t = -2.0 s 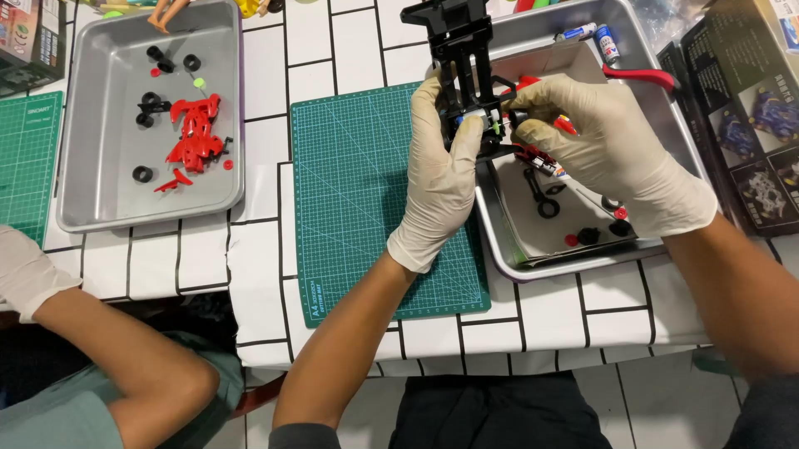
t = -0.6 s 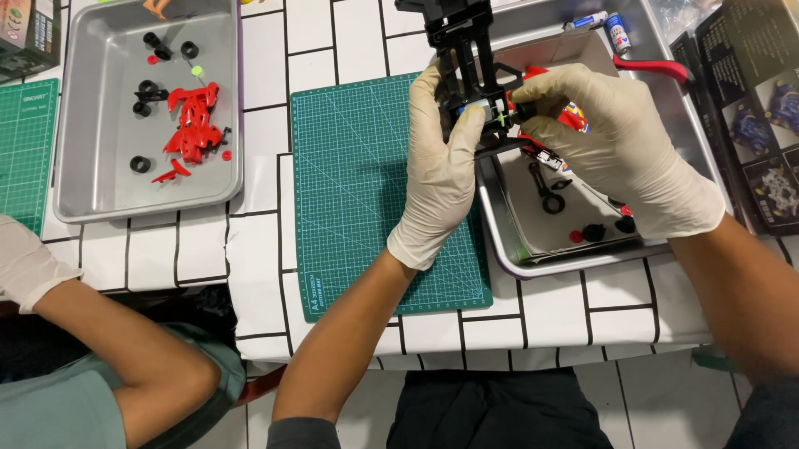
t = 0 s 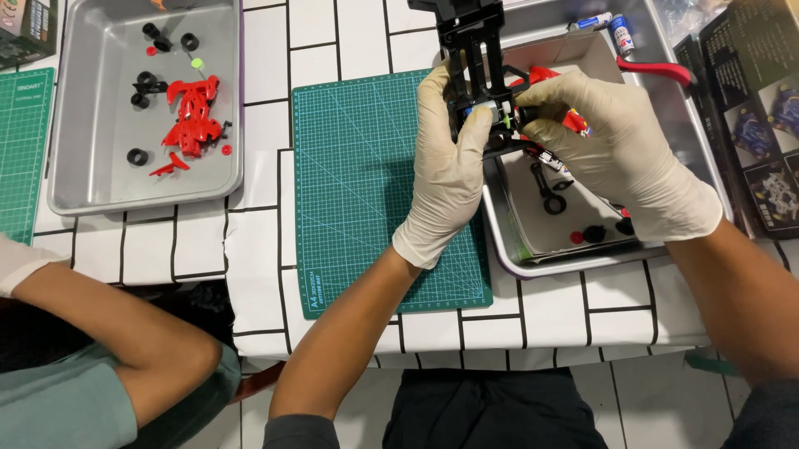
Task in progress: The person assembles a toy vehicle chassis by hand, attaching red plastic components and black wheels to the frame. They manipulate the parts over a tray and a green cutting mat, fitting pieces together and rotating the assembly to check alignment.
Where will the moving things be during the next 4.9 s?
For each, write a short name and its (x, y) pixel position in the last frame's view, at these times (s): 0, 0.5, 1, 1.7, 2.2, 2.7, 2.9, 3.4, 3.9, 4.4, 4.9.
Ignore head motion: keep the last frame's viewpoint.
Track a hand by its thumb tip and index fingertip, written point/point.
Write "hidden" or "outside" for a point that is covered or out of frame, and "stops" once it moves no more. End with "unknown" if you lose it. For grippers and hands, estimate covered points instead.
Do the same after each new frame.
black toy car chassis: (474, 67) (475, 65) (475, 63) (478, 61) (480, 64) (485, 62) (489, 61) (494, 65) (425, 56) (433, 61) (487, 81)
black rubber tire: hidden hidden hidden hidden hidden hidden hidden hidden hidden (599, 126) (543, 121)
left hand: (482, 109)/(458, 60) (485, 106)/(456, 55) (481, 107)/(457, 55) (483, 107)/(459, 56) (483, 108)/(463, 63) (496, 107)/(474, 64) (495, 103)/(484, 67) (499, 101)/(484, 73) (447, 76)/(421, 38) (448, 84)/(441, 59) (492, 109)/(492, 81)
right hand: (526, 123)/(523, 100) (529, 120)/(527, 93) (529, 125)/(523, 97) (530, 126)/(526, 91) (527, 128)/(528, 101) (534, 124)/(526, 97) (542, 115)/(535, 92) (607, 64)/(537, 91) (584, 138)/(586, 138) (611, 141)/(615, 126) (545, 135)/(540, 103)

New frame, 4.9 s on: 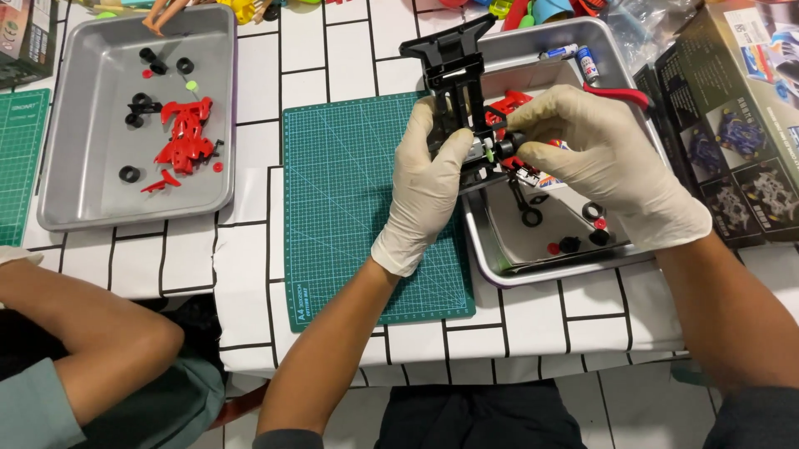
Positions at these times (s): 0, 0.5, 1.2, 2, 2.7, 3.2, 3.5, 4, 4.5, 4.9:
black toy car chassis: (462, 105) (457, 101) (466, 116) (498, 121) (502, 123) (490, 112) (488, 115) (437, 105) stops
black rubber tire: (514, 141) (507, 141) (527, 113) (553, 92) (548, 93) (546, 87) (545, 92) (494, 86) (484, 84) (478, 65)
left hand: (467, 130)/(467, 104) (461, 128)/(459, 102) (502, 140)/(484, 114) (533, 176)/(520, 166) (518, 181)/(533, 169) (520, 164)/(515, 140) (522, 166)/(515, 151) (465, 117)/(454, 156) (459, 118)/(429, 163) (460, 123)/(468, 130)
right hand: (517, 154)/(511, 124) (508, 163)/(513, 123) (529, 130)/(532, 95) (564, 99)/(563, 75) (560, 100)/(549, 82) (561, 101)/(546, 80) (560, 99)/(545, 80) (583, 120)/(564, 90) (552, 138)/(538, 127) (545, 152)/(535, 128)

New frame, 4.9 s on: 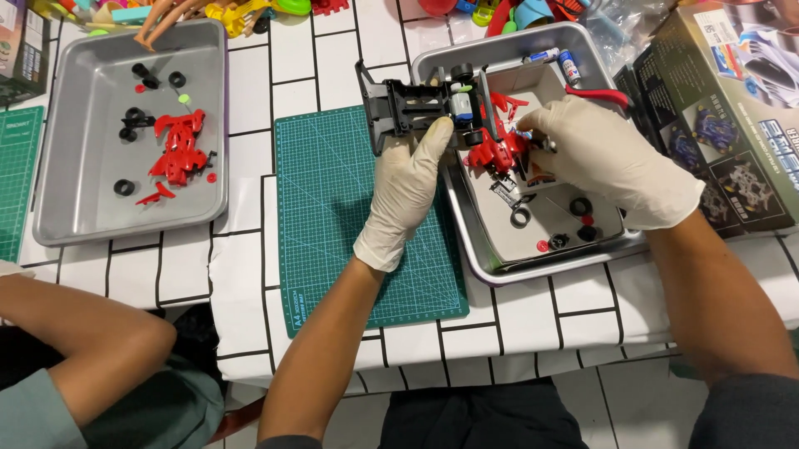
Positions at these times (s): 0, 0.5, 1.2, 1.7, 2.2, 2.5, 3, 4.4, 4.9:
black toy car chassis: (424, 107) (443, 109) (497, 166) (481, 167) (486, 158) (508, 154) (515, 158) (531, 163) (523, 149)
black rubber tire: (462, 72) (486, 64) (476, 120) (451, 122) (446, 119) (462, 131) (466, 137) (474, 159) (471, 143)
black rubber tire: (539, 137) (521, 125) (542, 112) (554, 95) (528, 105) (536, 92) (537, 94) (534, 89) (525, 92)
left hand: (446, 128)/(455, 135) (470, 135)/(463, 116) (486, 139)/(479, 137) (461, 124)/(470, 117) (459, 123)/(462, 107) (481, 140)/(476, 111) (492, 147)/(490, 119) (509, 157)/(506, 116) (491, 146)/(488, 104)
right hand: (531, 154)/(521, 131) (533, 116)/(513, 116) (549, 103)/(535, 101) (560, 101)/(548, 74) (527, 118)/(531, 84) (540, 103)/(545, 81) (526, 109)/(542, 89) (536, 96)/(539, 75) (559, 81)/(572, 32)

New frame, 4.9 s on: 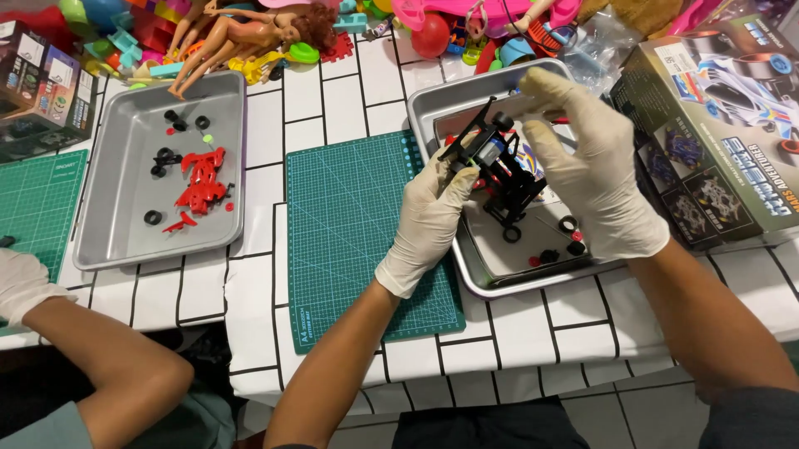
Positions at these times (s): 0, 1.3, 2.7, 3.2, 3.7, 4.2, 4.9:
black toy car chassis: (504, 172) (487, 179) (482, 166) stops
black rubber tire: (457, 168) (446, 150) (454, 131) stops
black rubber tire: (502, 122) (509, 134) (516, 130) (509, 128) (515, 131) stops
left hand: (474, 170)/(471, 134) (446, 155)/(452, 137) (472, 171)/(477, 167) (465, 167)/(473, 153) (469, 169)/(476, 150) (464, 166)/(473, 145) (466, 169)/(475, 151)
right hand: (528, 112)/(532, 72) (512, 129)/(501, 125) (525, 114)/(503, 120) (502, 142)/(506, 107) (532, 107)/(505, 120) (498, 158)/(511, 87) (514, 135)/(523, 75)

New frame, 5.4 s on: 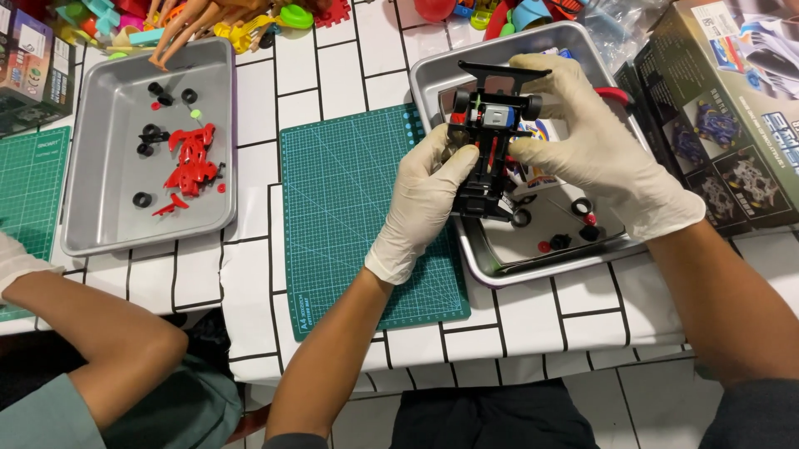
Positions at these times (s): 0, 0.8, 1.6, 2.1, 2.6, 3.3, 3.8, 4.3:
black toy car chassis: (491, 145) (497, 160) (514, 189) (513, 181) (475, 128) (484, 125) (485, 130) (518, 112)
black rubber tire: (461, 101) (474, 106) (500, 127) (495, 122) (432, 93) (433, 118) (463, 143) (497, 171)
black rubber tire: (532, 107) (545, 125) (569, 168) (566, 158) (502, 77) (484, 68) (456, 78) (465, 111)
left hand: (477, 148)/(488, 129) (479, 157)/(470, 92) (497, 182)/(472, 82) (495, 179)/(471, 83) (464, 141)/(411, 76) (423, 129)/(439, 99) (419, 119)/(420, 91) (424, 131)/(454, 120)
right hand: (509, 146)/(508, 65) (566, 119)/(548, 85) (581, 182)/(507, 80) (581, 156)/(519, 74) (497, 165)/(486, 124) (521, 138)/(501, 89) (530, 117)/(518, 73) (567, 93)/(567, 26)

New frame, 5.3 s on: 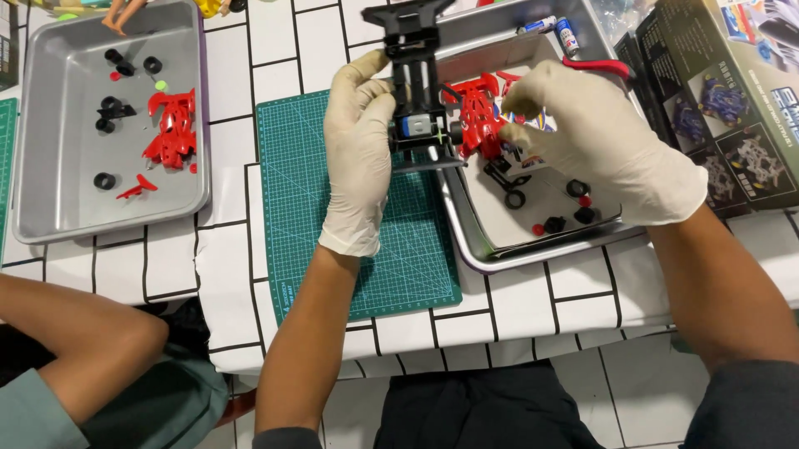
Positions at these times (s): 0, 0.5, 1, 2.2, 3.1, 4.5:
red toy car body shell: (479, 115) (479, 115) (485, 111) (501, 102) (488, 104) (488, 104)
left hand: (393, 95)/(387, 55) (386, 102)/(372, 58) (396, 98)/(389, 66) (393, 99)/(391, 65) (395, 92)/(387, 66) (408, 101)/(403, 64)
right hand: (506, 134)/(513, 108) (515, 158)/(530, 167) (508, 153)/(518, 125) (541, 119)/(521, 86) (520, 153)/(501, 151) (548, 139)/(565, 125)

